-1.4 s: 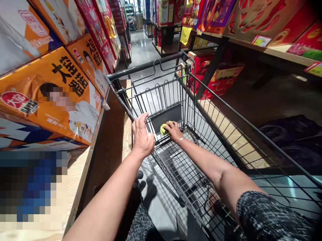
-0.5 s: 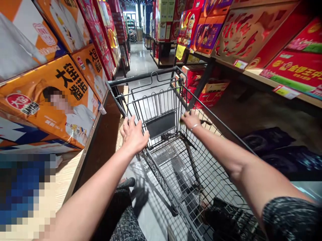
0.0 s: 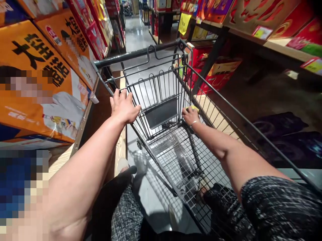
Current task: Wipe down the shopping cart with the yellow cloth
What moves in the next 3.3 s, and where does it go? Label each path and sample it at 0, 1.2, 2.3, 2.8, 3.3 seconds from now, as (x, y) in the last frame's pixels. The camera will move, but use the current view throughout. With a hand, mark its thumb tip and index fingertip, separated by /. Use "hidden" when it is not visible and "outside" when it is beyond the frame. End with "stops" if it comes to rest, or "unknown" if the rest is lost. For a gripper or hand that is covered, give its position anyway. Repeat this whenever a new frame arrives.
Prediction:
yellow cleaning cloth: hidden (152, 140) (220, 104) (190, 146) (163, 159)
left hand: (140, 104)/(133, 93) (130, 89)/(135, 92) (138, 102)/(138, 98) (140, 99)/(139, 97) (136, 94)/(130, 89)

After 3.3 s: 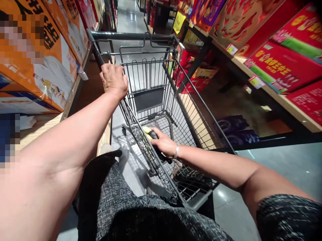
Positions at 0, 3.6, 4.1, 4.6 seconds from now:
yellow cleaning cloth: (149, 133) (191, 123) (189, 156) hidden
black wire shopping cart: (164, 120) (158, 115) (157, 120) (159, 126)
left hand: (132, 74)/(126, 69) (154, 119)/(157, 117) stops
right hand: (149, 143)/(146, 132) (189, 125)/(193, 122) (175, 145)/(181, 150) unknown

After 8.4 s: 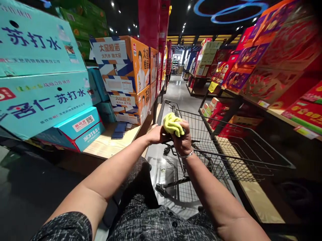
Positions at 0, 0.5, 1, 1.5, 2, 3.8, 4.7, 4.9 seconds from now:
yellow cleaning cloth: (173, 125) (178, 126) (189, 128) (170, 144) (175, 147) hidden (205, 138) (204, 141)
black wire shopping cart: (214, 147) (220, 148) (223, 147) (225, 151) (220, 146) (206, 138) (206, 133) (209, 135)
left hand: (171, 137)/(172, 133) (177, 140)/(174, 125) (171, 136)/(173, 126) (161, 124)/(174, 132) (160, 126)/(171, 135) (175, 139)/(179, 130) (178, 130)/(173, 131) (177, 130)/(172, 132)
right hand: (171, 131)/(177, 125) (180, 126)/(180, 120) (189, 130)/(189, 127) (173, 148)/(170, 141) (172, 152)/(166, 151) unknown

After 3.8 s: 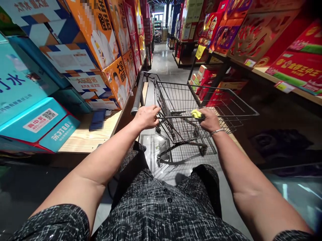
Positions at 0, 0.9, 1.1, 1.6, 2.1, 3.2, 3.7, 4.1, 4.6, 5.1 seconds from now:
yellow cleaning cloth: hidden (189, 110) (189, 114) (164, 127) (176, 136) (187, 116) (218, 118) (187, 118) (187, 139) (192, 125)
black wire shopping cart: (189, 110) (189, 104) (191, 107) (194, 110) (194, 110) (196, 110) (190, 107) (187, 107) stops
left hand: (157, 118)/(160, 107) (160, 108)/(155, 110) (159, 108)/(154, 111) (161, 111)/(162, 111) (162, 111)/(161, 114) (171, 120)/(170, 112) (170, 117)/(172, 109) (164, 115)/(165, 109) (165, 115)/(164, 110) (176, 121)/(181, 110)

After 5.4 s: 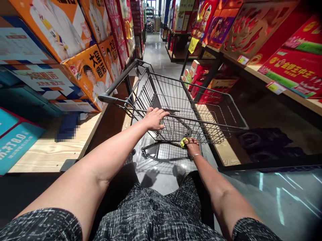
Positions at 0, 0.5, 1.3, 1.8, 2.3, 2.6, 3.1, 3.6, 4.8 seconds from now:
yellow cleaning cloth: (184, 143) (202, 125) (211, 123) (192, 116) (209, 123) (208, 128) (186, 135) (193, 141) (190, 151)
black wire shopping cart: (175, 110) (175, 111) (174, 110) (168, 106) (168, 104) (168, 105) (172, 107) (170, 107) (172, 113)
left hand: (165, 126)/(169, 114) (165, 127)/(169, 114) (166, 127)/(169, 114) (159, 118)/(163, 110) (159, 109)/(158, 104) (167, 117)/(169, 108) (173, 122)/(179, 116) (174, 121)/(178, 117) (180, 137)/(181, 135)
right hand: (187, 145)/(183, 142) (203, 129)/(199, 123) (213, 128)/(211, 119) (197, 123)/(194, 117) (211, 129)/(209, 123) (210, 133)/(209, 127) (185, 140)/(180, 135) (197, 144)/(192, 138) (193, 160)/(186, 147)

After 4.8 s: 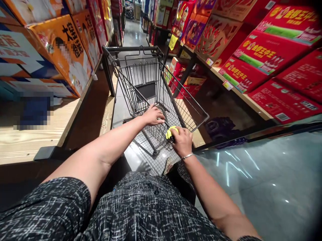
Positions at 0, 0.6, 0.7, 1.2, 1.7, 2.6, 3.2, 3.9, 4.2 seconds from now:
yellow cleaning cloth: (172, 132) (163, 148) (161, 150) (162, 142) (155, 139) (144, 136) (142, 139) (151, 140) (158, 125)
black wire shopping cart: (157, 100) (154, 103) (155, 103) (156, 104) (157, 103) (157, 101) (159, 98) (162, 98) (164, 96)
left hand: (164, 121)/(164, 120) (158, 119)/(157, 117) (158, 119)/(157, 117) (153, 114)/(151, 115) (149, 120)/(148, 121) (140, 118)/(138, 120) (136, 108)/(137, 112) (142, 122)/(136, 121) (144, 118)/(138, 117)

